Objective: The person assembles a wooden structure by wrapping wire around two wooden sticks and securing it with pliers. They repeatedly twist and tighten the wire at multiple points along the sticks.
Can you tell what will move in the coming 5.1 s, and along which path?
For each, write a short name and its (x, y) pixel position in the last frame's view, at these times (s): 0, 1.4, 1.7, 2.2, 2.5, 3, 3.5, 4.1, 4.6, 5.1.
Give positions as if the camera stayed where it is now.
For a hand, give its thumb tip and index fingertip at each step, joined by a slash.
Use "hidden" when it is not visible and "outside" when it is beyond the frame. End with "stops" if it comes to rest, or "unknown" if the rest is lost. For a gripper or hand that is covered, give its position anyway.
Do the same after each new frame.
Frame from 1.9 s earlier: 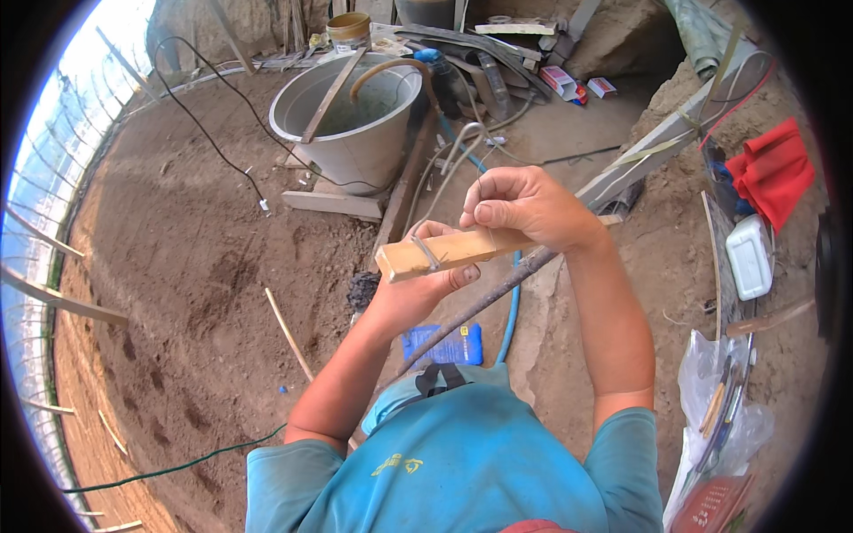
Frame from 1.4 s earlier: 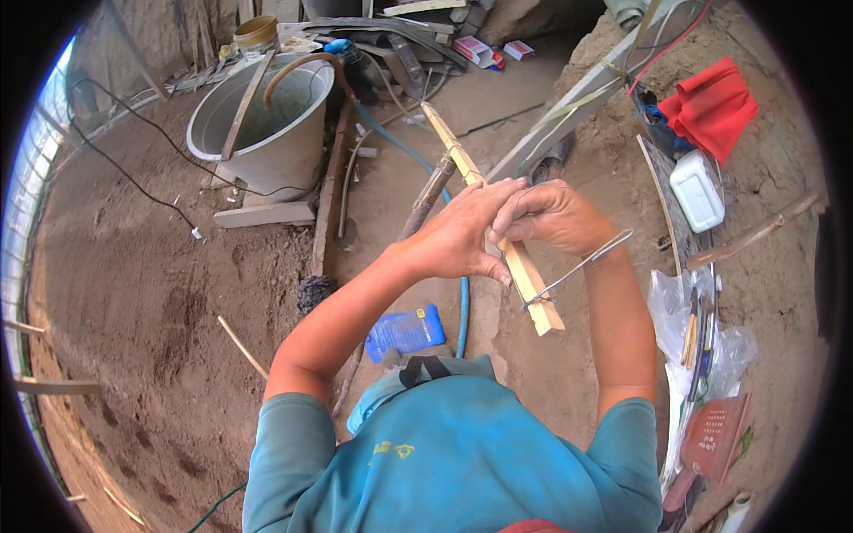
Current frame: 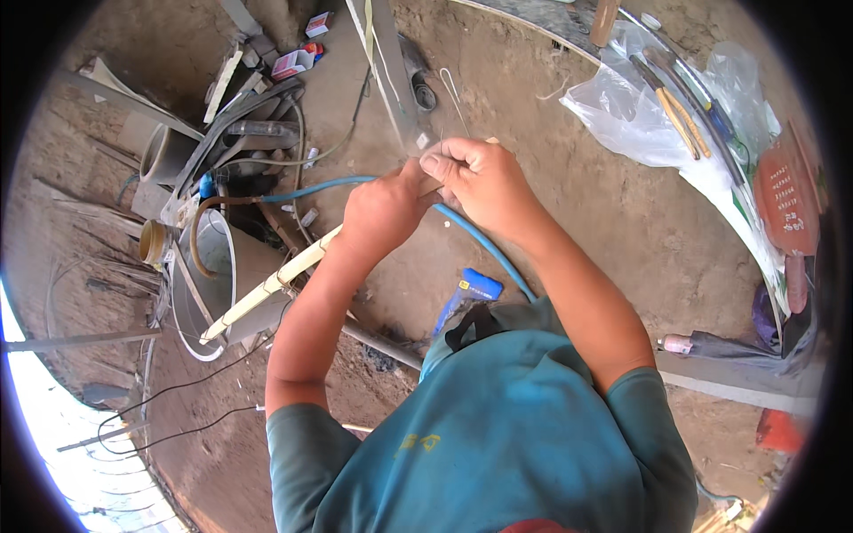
long wooden stick bound with wire: (324, 247) (390, 207) (379, 208) (369, 204) (368, 206) (360, 211) (373, 208) (381, 228) (375, 234) (374, 240)
yellow-handled pliers: hidden (670, 106) (670, 106) (668, 100) (671, 103) (728, 106) (471, 257) (461, 252) (461, 240) (459, 240)
left hand: (432, 199)/(418, 176) (407, 180)/(413, 209) (408, 173)/(409, 204) (390, 173)/(397, 202) (393, 171)/(400, 197) (387, 173)/(395, 200) (397, 175)/(409, 202) (399, 201)/(403, 228) (398, 200)/(398, 234) (397, 205)/(399, 237)
right hand: (428, 164)/(430, 162) (445, 223)/(450, 221) (458, 221)/(464, 211) (683, 135)/(704, 128) (685, 140)/(701, 133) (719, 132)/(718, 137) (484, 281)/(482, 293) (489, 270)/(482, 287) (482, 247)/(482, 265) (480, 266)/(499, 258)

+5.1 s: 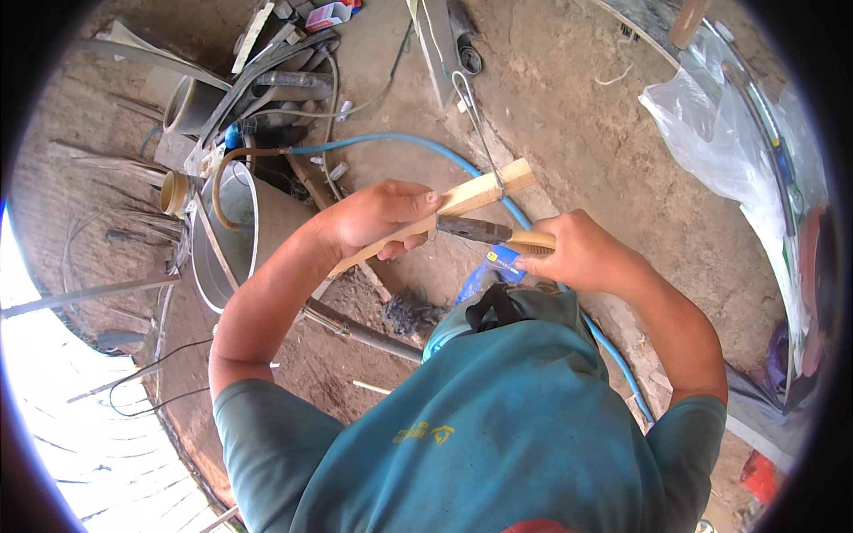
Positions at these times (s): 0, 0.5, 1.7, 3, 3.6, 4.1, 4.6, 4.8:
long wooden stick bound with wire: (411, 228) (410, 223) (418, 229) (396, 231) (394, 227) (386, 223) (378, 207) (377, 208)
yellow-handled pliers: (504, 236) (502, 221) (496, 212) (534, 225) (512, 207) (505, 189) (448, 267) (446, 256)
left hand: (440, 192)/(438, 225) (443, 189)/(441, 219) (445, 191)/(436, 231) (422, 191)/(426, 222) (416, 191)/(422, 222) (411, 186)/(414, 216) (408, 166)/(413, 199) (407, 166)/(412, 197)
right hand: (521, 266)/(542, 258) (521, 220)/(524, 205) (506, 191)/(510, 180) (530, 248)/(536, 230) (470, 249)/(474, 243) (480, 230)/(495, 213) (449, 293)/(437, 296) (447, 289)/(432, 287)

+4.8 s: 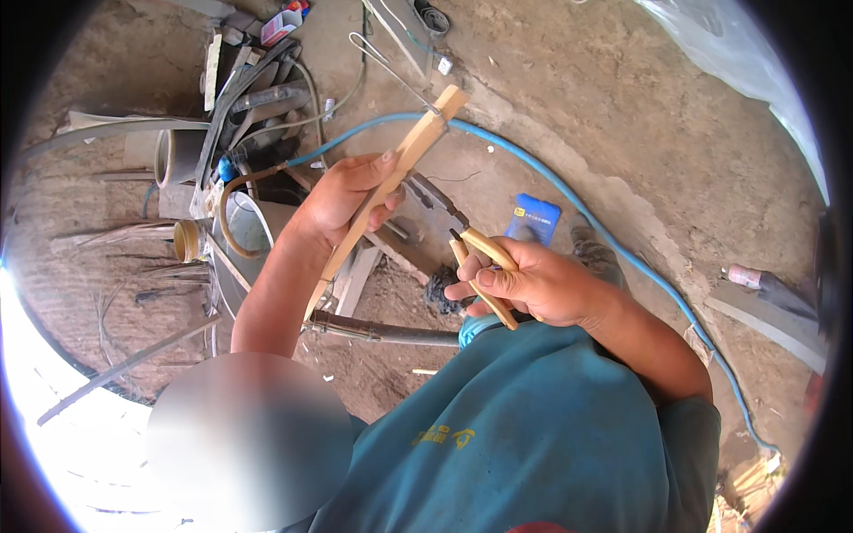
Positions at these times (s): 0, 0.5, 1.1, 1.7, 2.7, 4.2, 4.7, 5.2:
yellow-handled pliers: (464, 237) (461, 234) (470, 227) (478, 226) (486, 180) (471, 180) (464, 202) (460, 217)
left hand: (391, 145)/(410, 178) (394, 147)/(408, 171) (399, 142)/(413, 171) (402, 144)/(418, 168) (402, 130)/(419, 156) (402, 130)/(407, 158) (403, 138)/(412, 166) (407, 139)/(411, 170)
right hand: (475, 274)/(458, 274) (484, 267)/(459, 267) (491, 239)/(476, 262) (490, 225)/(480, 257) (508, 219)/(511, 186) (493, 209)/(514, 191) (473, 237)/(485, 250) (475, 227)/(448, 262)

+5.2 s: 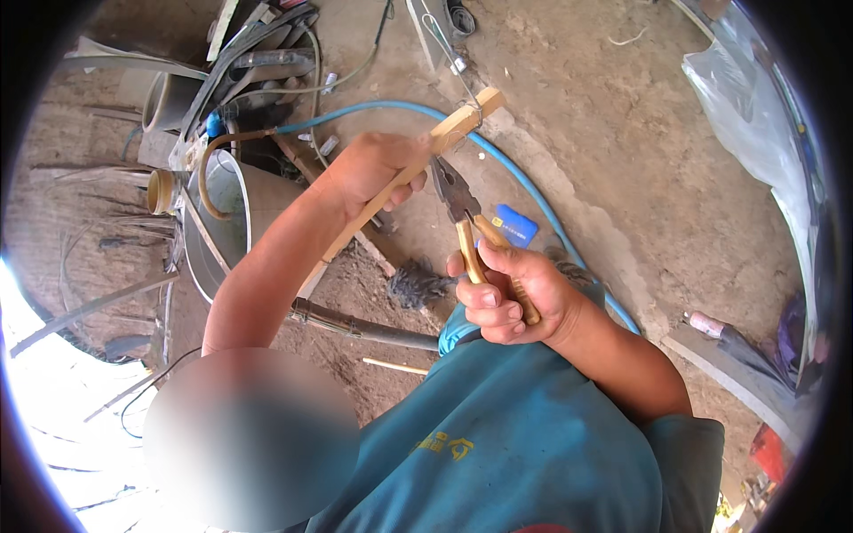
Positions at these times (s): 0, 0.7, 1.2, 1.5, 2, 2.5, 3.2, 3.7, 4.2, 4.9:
long wooden stick bound with wire: (380, 200) (385, 200) (376, 203) (377, 205) (382, 201) (387, 199) (396, 195) (403, 202) (404, 202) (415, 208)
yellow-handled pliers: (472, 225) (494, 213) (499, 183) (498, 186) (488, 209) (493, 215) (540, 203) (515, 193) (538, 216) (505, 245)
left hand: (431, 134)/(425, 166) (442, 127)/(437, 161) (434, 123)/(432, 156) (435, 124)/(431, 157) (439, 124)/(430, 163) (440, 128)/(439, 160) (437, 138)/(442, 169) (439, 152)/(432, 181) (436, 156)/(429, 185) (439, 168)/(440, 189)
right hand: (484, 238)/(452, 266) (501, 262)/(494, 244) (533, 210)/(533, 168) (515, 220)/(530, 204) (492, 239)/(484, 257) (505, 235)/(486, 264) (560, 241)/(547, 216) (568, 208)/(543, 188) (560, 240)/(565, 237) (550, 256)/(516, 273)

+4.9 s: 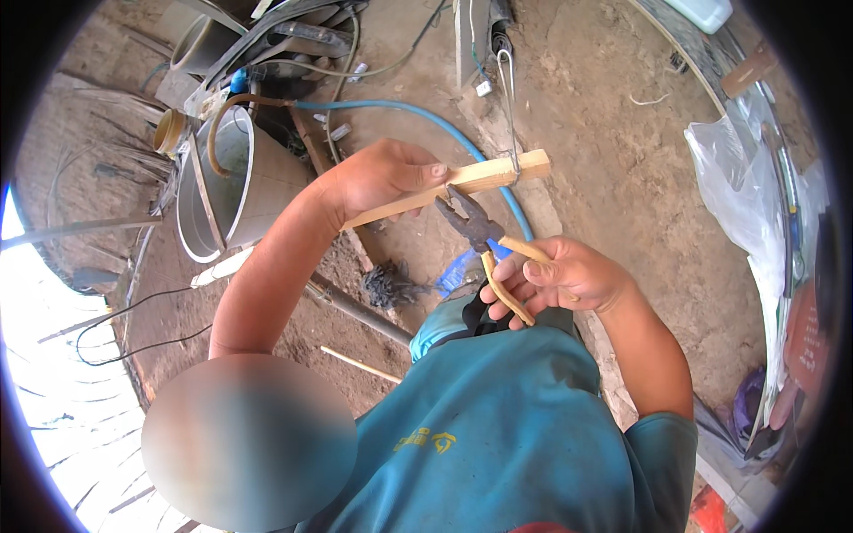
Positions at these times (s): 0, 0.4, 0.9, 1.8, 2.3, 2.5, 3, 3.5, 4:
yellow-handled pliers: (490, 248) (487, 236) (485, 242) (481, 230) (486, 234) (492, 250) (488, 164) (503, 160) (531, 218)
left hand: (448, 169)/(443, 188) (444, 172)/(448, 186) (441, 180)/(444, 194) (433, 176)/(437, 189) (440, 166)/(441, 183) (438, 163)/(439, 179) (444, 157)/(448, 173) (448, 156)/(451, 172) (438, 155)/(444, 168)
right hand: (528, 265)/(494, 277) (525, 246)/(489, 256) (499, 246)/(494, 282) (490, 249)/(501, 255) (498, 253)/(491, 258) (519, 258)/(499, 283) (459, 207)/(478, 188) (486, 193)/(490, 181) (545, 251)/(550, 235)

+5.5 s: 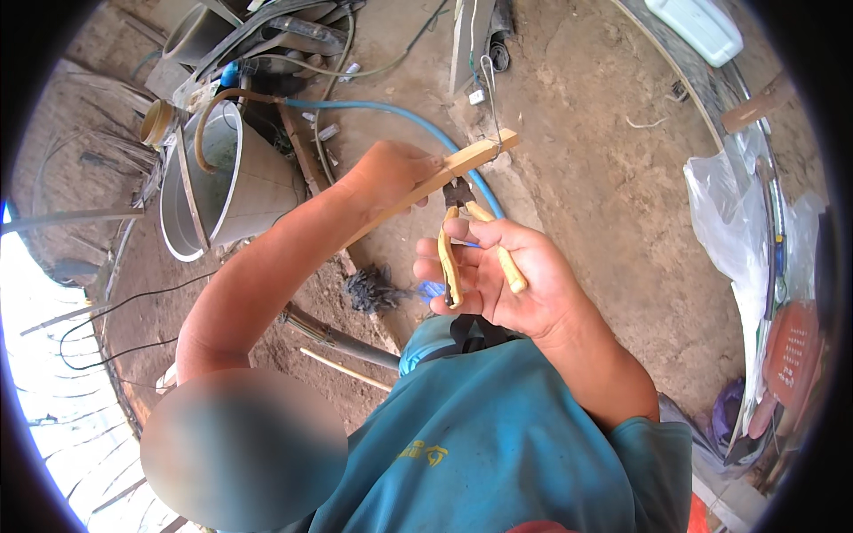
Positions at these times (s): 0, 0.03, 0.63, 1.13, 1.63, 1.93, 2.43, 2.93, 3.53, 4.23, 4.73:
long wooden stick bound with wire: (404, 204) (404, 203) (406, 201) (407, 204) (401, 200) (398, 201) (407, 184) (410, 179) (410, 205) (400, 265) (311, 273)
yellow-handled pliers: (465, 224) (465, 223) (471, 219) (465, 222) (463, 225) (469, 229) (590, 237) (768, 230) (761, 233) stops
left hand: (439, 161)/(437, 177) (439, 161)/(437, 177) (440, 160)/(437, 175) (435, 165)/(435, 176) (427, 163)/(425, 175) (429, 164)/(426, 176) (420, 158)/(423, 168) (436, 150)/(439, 159) (464, 166)/(462, 171) (501, 196)/(494, 198) (503, 191)/(496, 196)
right hand: (480, 218)/(454, 229) (479, 218)/(455, 229) (482, 205)/(454, 221) (473, 210)/(441, 246) (466, 227)/(447, 248) (464, 245)/(462, 263) (575, 265)/(575, 266) (753, 252)/(763, 251) (632, 238)/(651, 214) (529, 221)/(524, 200) (513, 211)/(511, 197)

